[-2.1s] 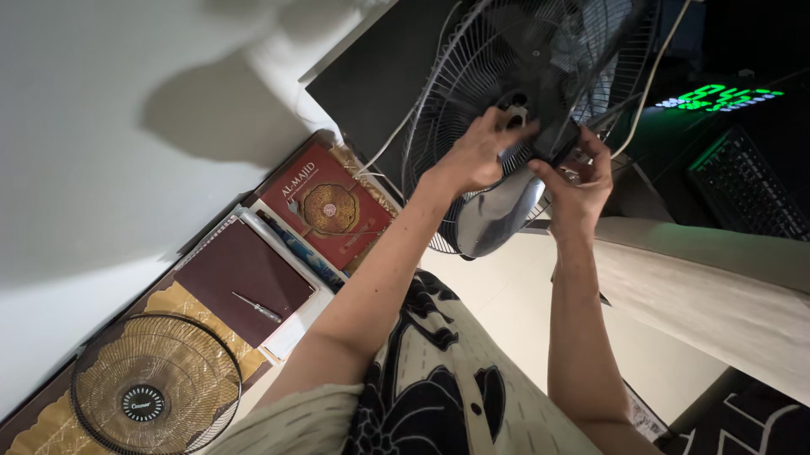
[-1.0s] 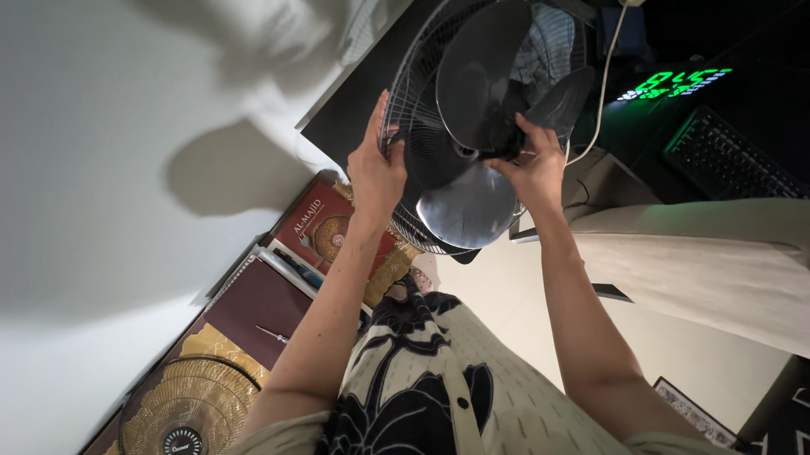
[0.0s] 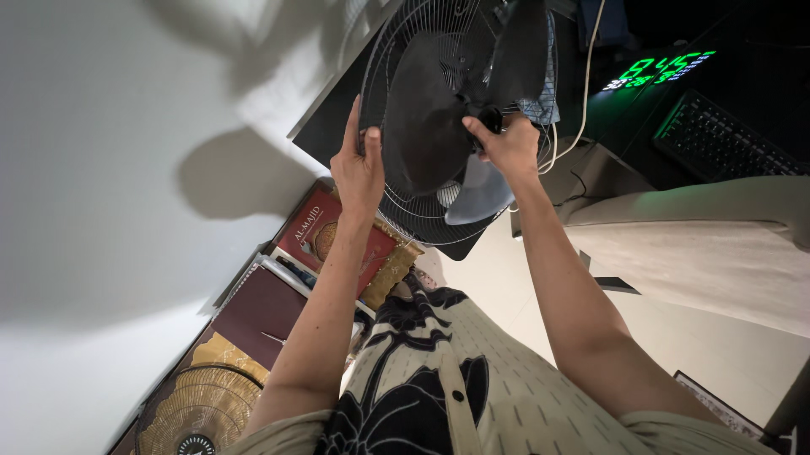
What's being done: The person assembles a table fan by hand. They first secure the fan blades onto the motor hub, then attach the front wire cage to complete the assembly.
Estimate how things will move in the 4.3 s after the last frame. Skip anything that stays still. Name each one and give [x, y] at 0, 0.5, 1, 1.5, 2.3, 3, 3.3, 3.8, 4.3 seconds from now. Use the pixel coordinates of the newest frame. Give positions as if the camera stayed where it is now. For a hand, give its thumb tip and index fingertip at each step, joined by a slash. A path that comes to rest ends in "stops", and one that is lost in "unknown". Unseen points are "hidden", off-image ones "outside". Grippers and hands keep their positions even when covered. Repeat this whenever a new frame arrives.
black three-blade fan propeller: [481, 116] [475, 119] [482, 127] [476, 117] [477, 114] [471, 120] [479, 130] [477, 138] [477, 139]
table fan body with rear wire cage: [462, 107] [456, 113] [460, 117] [451, 106] [451, 93] [446, 110] [453, 121] stops
left hand: [376, 126]/[354, 99] [380, 125]/[360, 98] [377, 133]/[357, 102] [373, 130]/[348, 104] [365, 138]/[343, 113] [364, 140]/[348, 114] [370, 125]/[324, 81] [375, 89]/[374, 60] [378, 85]/[375, 61]
right hand: [465, 121]/[499, 130] [484, 94]/[498, 146] [469, 170]/[493, 92] [455, 141]/[500, 99] [485, 117]/[524, 97] [467, 118]/[494, 131] [474, 152]/[508, 107] [469, 172]/[490, 110] [461, 170]/[495, 114]

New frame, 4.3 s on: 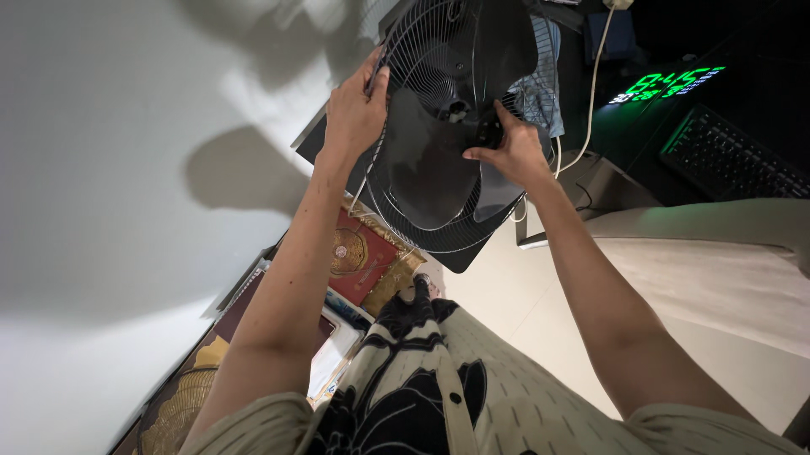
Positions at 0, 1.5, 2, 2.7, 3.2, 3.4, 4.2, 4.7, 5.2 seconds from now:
black three-blade fan propeller: [483, 129] [479, 129] [483, 131] [480, 126] [481, 124] [480, 127] [486, 117] [495, 101] [489, 96]
table fan body with rear wire cage: [457, 109] [455, 111] [455, 115] [453, 117] [454, 113] [453, 114] [459, 113] [469, 82] [464, 75]
left hand: [383, 70]/[380, 44] [379, 55]/[377, 45] [383, 56]/[380, 43] [384, 63]/[386, 48] [375, 68]/[376, 55] [376, 68]/[377, 53] [392, 62]/[376, 40] [406, 74]/[414, 61] [424, 91]/[432, 68]
right hand: [466, 161]/[503, 102] [464, 160]/[495, 99] [478, 160]/[485, 95] [467, 149]/[502, 103] [468, 113]/[489, 155] [487, 105]/[502, 155] [475, 137]/[496, 81] [487, 137]/[521, 65] [484, 132]/[501, 63]

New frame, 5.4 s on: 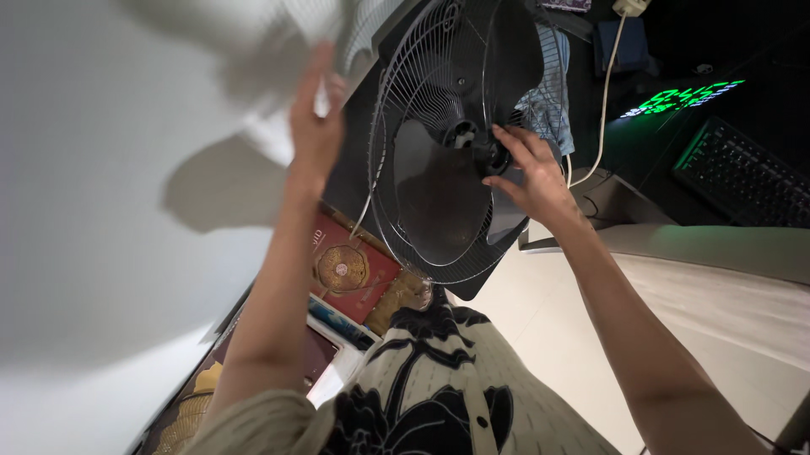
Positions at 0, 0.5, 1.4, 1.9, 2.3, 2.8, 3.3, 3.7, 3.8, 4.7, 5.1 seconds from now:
black three-blade fan propeller: [490, 153] [491, 155] [496, 144] [487, 139] [491, 141] [488, 144] [492, 142] [493, 139] [493, 140] [485, 135] [487, 130]
left hand: [340, 88]/[326, 47] [412, 115]/[389, 75] [422, 106]/[399, 66] [423, 108]/[393, 64] [416, 107]/[391, 70] [411, 93]/[390, 61] [414, 93]/[392, 60] [418, 96]/[392, 59] [418, 95]/[392, 58] [402, 89]/[361, 53] [399, 92]/[379, 74]
right hand: [486, 184]/[494, 128] [500, 181]/[497, 128] [485, 174]/[508, 119] [473, 157]/[506, 140] [474, 148]/[504, 160] [497, 176]/[484, 123] [498, 166]/[479, 129] [487, 168]/[483, 118] [485, 168]/[484, 116] [481, 162]/[511, 95] [480, 156]/[496, 102]

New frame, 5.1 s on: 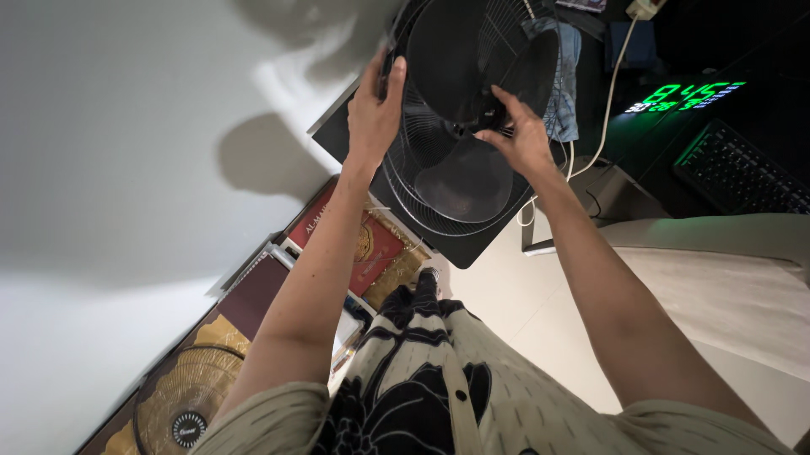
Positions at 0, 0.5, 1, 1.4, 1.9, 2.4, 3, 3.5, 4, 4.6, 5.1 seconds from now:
black three-blade fan propeller: [486, 115] [488, 112] [486, 114] [482, 110] [475, 134] [481, 136] [521, 115] [541, 110] [531, 87] stops
table fan body with rear wire cage: [467, 110] [466, 106] [465, 109] [462, 104] [455, 123] [470, 121] [503, 107] [505, 110] [493, 99] [485, 94] [471, 84]
white plastic blade cap nut: hidden hidden hidden hidden hidden hidden hidden hidden hidden [500, 208] [521, 214]
left hand: [401, 66]/[381, 48] [406, 59]/[387, 40] [408, 61]/[379, 36] [349, 82]/[363, 83] [342, 117]/[384, 121] [403, 180]/[400, 163] [475, 212]/[464, 175] [482, 218]/[472, 179] [483, 218]/[474, 183] [483, 221]/[483, 196] [457, 214]/[453, 198]
right hand: [477, 140]/[497, 87] [476, 132]/[502, 83] [476, 130]/[509, 88] [481, 126]/[522, 85] [482, 164]/[519, 133] [486, 185]/[512, 162] [513, 199]/[531, 185] [514, 204]/[531, 191] [516, 231]/[530, 224] [468, 230]/[493, 204] [497, 228]/[515, 224]

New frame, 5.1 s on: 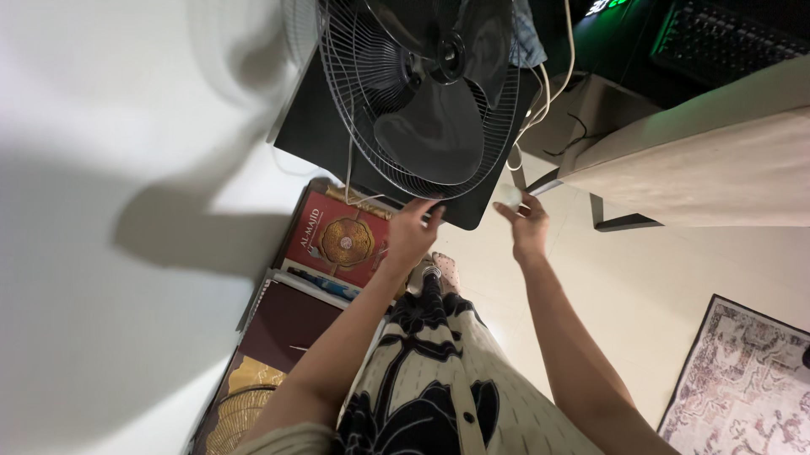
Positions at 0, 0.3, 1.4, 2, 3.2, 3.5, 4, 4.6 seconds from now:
black three-blade fan propeller: [448, 57] [448, 57] [448, 57] [448, 57] [448, 57] [461, 104] [463, 94] [464, 95]
table fan body with rear wire cage: [420, 70] [420, 70] [435, 78] [441, 103] [446, 90] stops
white plastic blade cap nut: [509, 196] [521, 184] [505, 83] [480, 90] [477, 92] [467, 98] [473, 92] [476, 92]
left hand: [448, 210]/[439, 195] [407, 211]/[401, 201] [356, 63]/[308, 32] [337, 81]/[322, 53] [354, 73]/[322, 53] [465, 118]/[423, 69] [469, 125]/[443, 85] [468, 126]/[443, 81]
right hand: [496, 206]/[514, 194] [513, 191]/[523, 170] [506, 94]/[509, 64] [483, 106]/[478, 76] [475, 103]/[480, 81] [469, 113]/[475, 88] [479, 107]/[470, 81] [478, 105]/[479, 81]

